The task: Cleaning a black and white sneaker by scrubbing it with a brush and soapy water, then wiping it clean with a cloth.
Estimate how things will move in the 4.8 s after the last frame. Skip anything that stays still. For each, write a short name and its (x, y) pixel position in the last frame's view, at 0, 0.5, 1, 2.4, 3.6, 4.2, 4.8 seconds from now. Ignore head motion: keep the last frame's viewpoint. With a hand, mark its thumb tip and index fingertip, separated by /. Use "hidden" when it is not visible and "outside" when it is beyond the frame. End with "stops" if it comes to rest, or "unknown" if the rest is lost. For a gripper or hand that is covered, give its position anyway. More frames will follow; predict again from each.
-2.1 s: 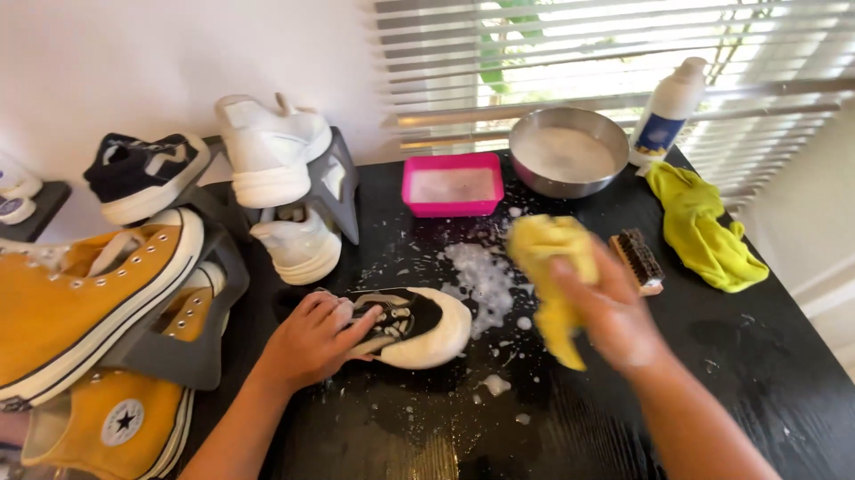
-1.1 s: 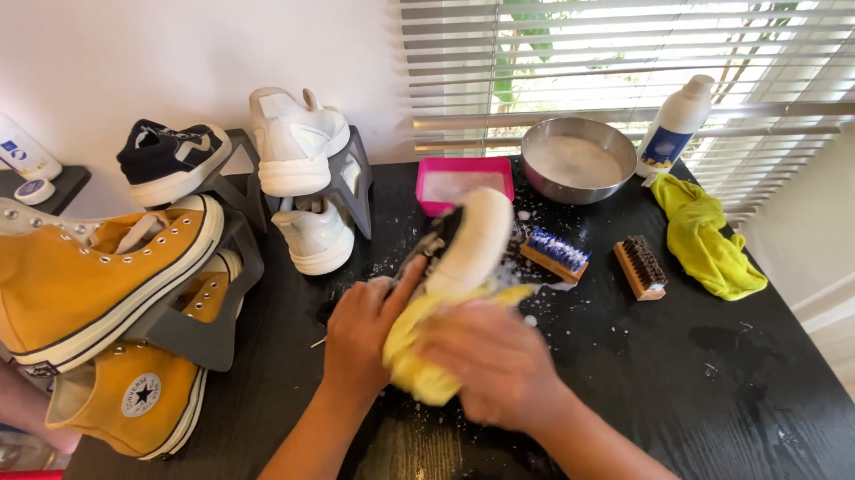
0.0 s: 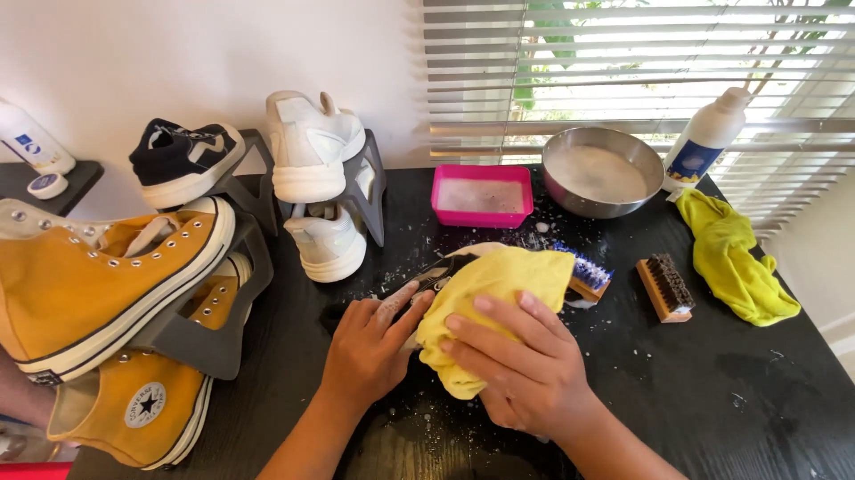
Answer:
black and white sneaker: (427, 283) (426, 280) (457, 343) (425, 291) (452, 330) (420, 309) (384, 267)
pale yellow cloth: (492, 300) (578, 332) (562, 283) (675, 305) (584, 282) (504, 325) (579, 344)
left hand: (418, 325)/(429, 295) (398, 313)/(405, 282) (436, 353)/(460, 344) (395, 310)/(420, 288) (433, 339)/(461, 328) (402, 323)/(438, 309) (356, 319)/(359, 301)
right hand: (495, 370)/(447, 343) (608, 274)/(483, 265) (581, 271)/(556, 253) (719, 288)/(715, 257) (583, 272)/(556, 250) (503, 407)/(485, 308) (632, 309)/(577, 298)

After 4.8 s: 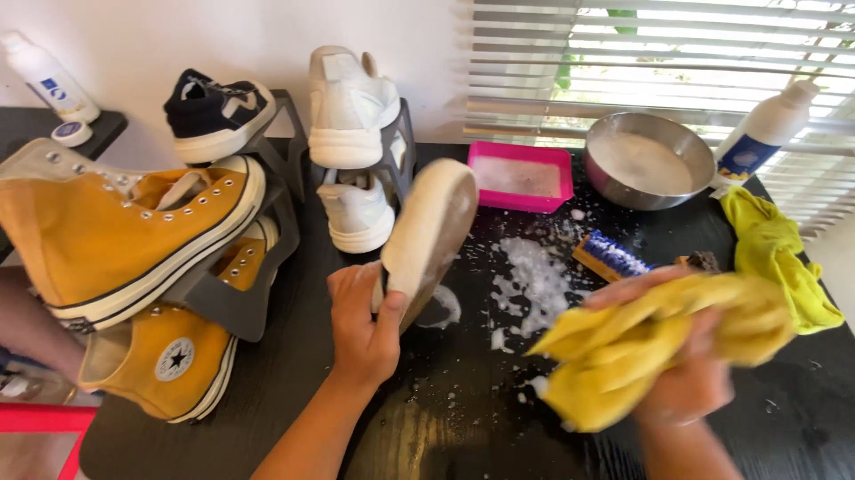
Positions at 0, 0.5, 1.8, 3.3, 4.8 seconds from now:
black and white sneaker: (425, 243) (414, 272) (401, 280) (472, 343) (448, 269)
pale yellow cloth: (648, 340) (644, 294) (796, 387) stops
lime green cloth: (778, 256) (778, 256) (764, 236) (479, 262) (437, 308)
left hand: (395, 293)/(395, 276) (365, 263)/(404, 256) (367, 290)/(375, 284) (442, 287)/(459, 267) (415, 288)/(432, 253)
right hand: (703, 308)/(636, 291) (694, 265)/(675, 242) (740, 261)/(781, 251) (482, 324)/(429, 270) (493, 343)/(449, 323)

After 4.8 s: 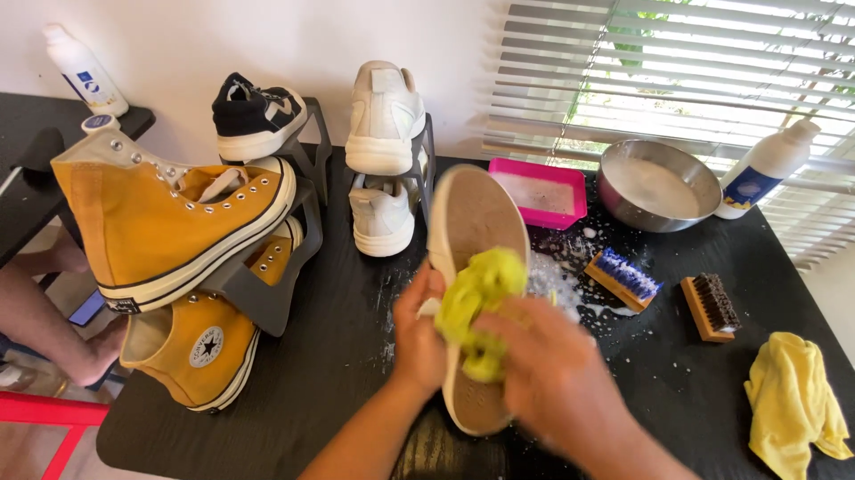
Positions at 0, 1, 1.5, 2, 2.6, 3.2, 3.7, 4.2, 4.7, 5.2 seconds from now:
black and white sneaker: (478, 273) (472, 281) (495, 340) (466, 277) (492, 339) (459, 276) (483, 328) (472, 278) (485, 329) (466, 282)
lime green cloth: (481, 304) (487, 327) (519, 246) (476, 321) (513, 253) (467, 412) (520, 248) (497, 404) (502, 239) (572, 342)
left hand: (447, 289)/(463, 258) (430, 276)/(449, 250) (460, 290)/(487, 264) (424, 271)/(442, 249) (459, 291)/(484, 269) (415, 264)/(428, 234) (457, 286)/(480, 262) (424, 267)/(442, 239) (463, 284)/(477, 254) (421, 265)/(441, 237)
right hand: (522, 343)/(483, 322) (508, 371)/(462, 325) (501, 221)/(541, 152) (504, 357)/(462, 318) (500, 229)/(506, 167) (498, 422)/(452, 391) (523, 258)/(504, 192) (508, 377)/(492, 367) (513, 262)/(493, 223) (626, 278)/(580, 261)

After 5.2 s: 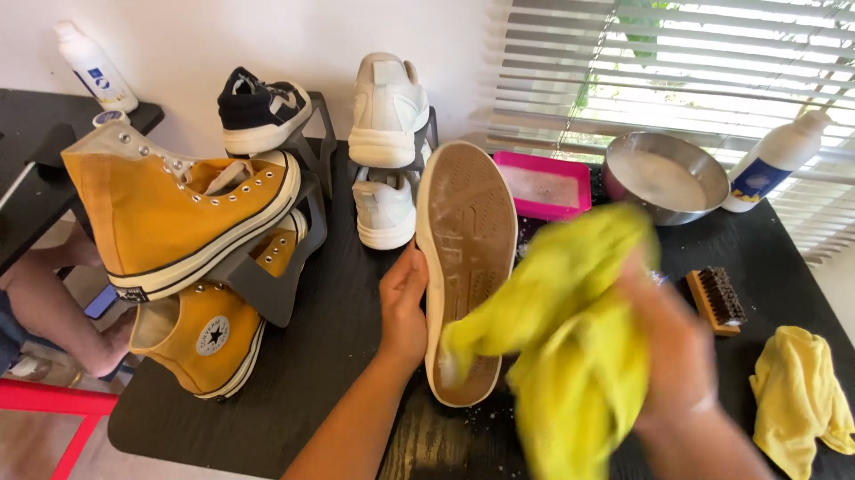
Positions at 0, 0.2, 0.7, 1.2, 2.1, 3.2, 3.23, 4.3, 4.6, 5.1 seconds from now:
black and white sneaker: (466, 273) (473, 296) (490, 336) (463, 273) (472, 297) (464, 283) (463, 284) (631, 289) (644, 283) (621, 297)
lime green cloth: (572, 333) (587, 236) (500, 259) (547, 279) (511, 264) outside outside (805, 280) stops
left hand: (420, 256)/(441, 229) (449, 271)/(473, 248) (460, 280)/(475, 251) (422, 256)/(439, 228) (443, 272)/(464, 248) (426, 273)/(426, 242) (425, 273)/(428, 242) (590, 378)/(544, 280) (616, 415)/(553, 282) (553, 379)/(557, 331)
right hand: (626, 268)/(581, 252) (678, 170)/(664, 141) (503, 246)/(506, 203) (562, 272)/(553, 228) (523, 292)/(484, 250) outside outside (668, 295)/(576, 261) (655, 314)/(577, 260) (618, 343)/(575, 271)

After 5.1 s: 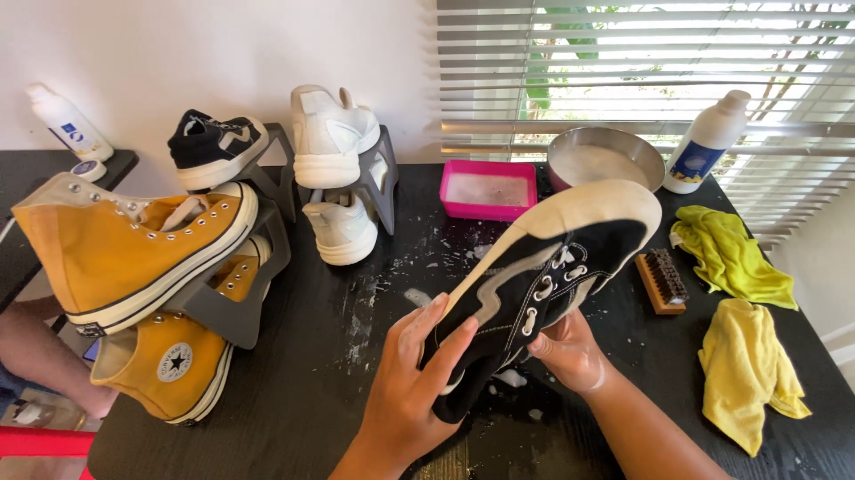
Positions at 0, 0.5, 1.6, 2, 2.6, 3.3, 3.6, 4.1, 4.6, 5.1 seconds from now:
black and white sneaker: (537, 287) (502, 302) (473, 291) (465, 297) (498, 296) (509, 357) (473, 283) (476, 303) (487, 301) (465, 330)
left hand: (482, 370)/(472, 324) (425, 340)/(448, 342) (406, 357)/(381, 304) (401, 361)/(373, 316) (454, 396)/(442, 383) (432, 332)/(431, 233) (428, 313)/(394, 242) (464, 358)/(414, 272) (418, 313)/(434, 284) (456, 300)/(456, 322)
right hand: (537, 330)/(505, 267) (502, 340)/(493, 283) (524, 326)/(496, 302) (528, 317)/(493, 311) (555, 300)/(506, 286) (549, 364)/(519, 309) (603, 257)/(553, 265) (536, 300)/(539, 298) (545, 291)/(547, 286) (512, 297)/(509, 282)

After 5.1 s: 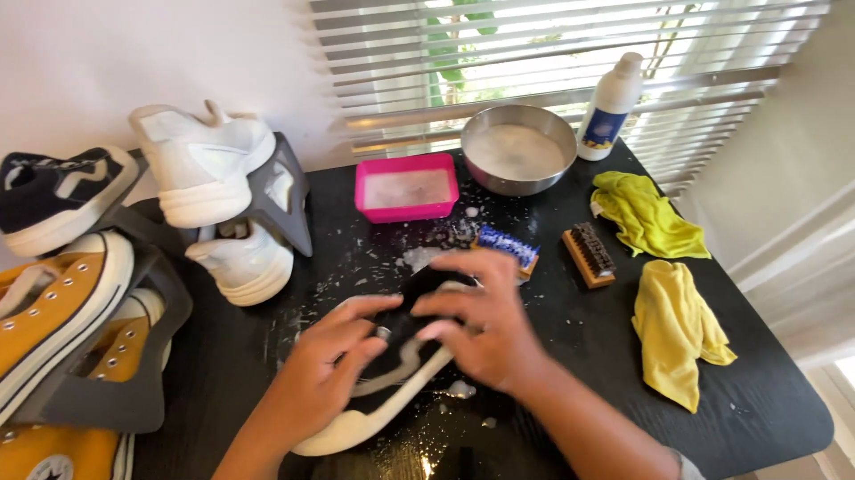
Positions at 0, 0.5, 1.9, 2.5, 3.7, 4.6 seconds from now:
black and white sneaker: (390, 367) (317, 323) (326, 328) (322, 323) (318, 321) (314, 313)
wooden brush with dark bristles: (588, 255) (588, 253) (577, 163) (506, 161) (514, 127) (403, 191)
left hand: (374, 335)/(383, 355) (281, 310)/(305, 309) (297, 300)/(291, 337) (299, 304)/(288, 339) (296, 302)/(285, 340) (294, 298)/(286, 335)
right hand: (433, 320)/(430, 301) (570, 268)/(608, 255) (564, 182)/(586, 144) (508, 175)/(516, 152) (507, 141)/(523, 123) (409, 201)/(400, 176)

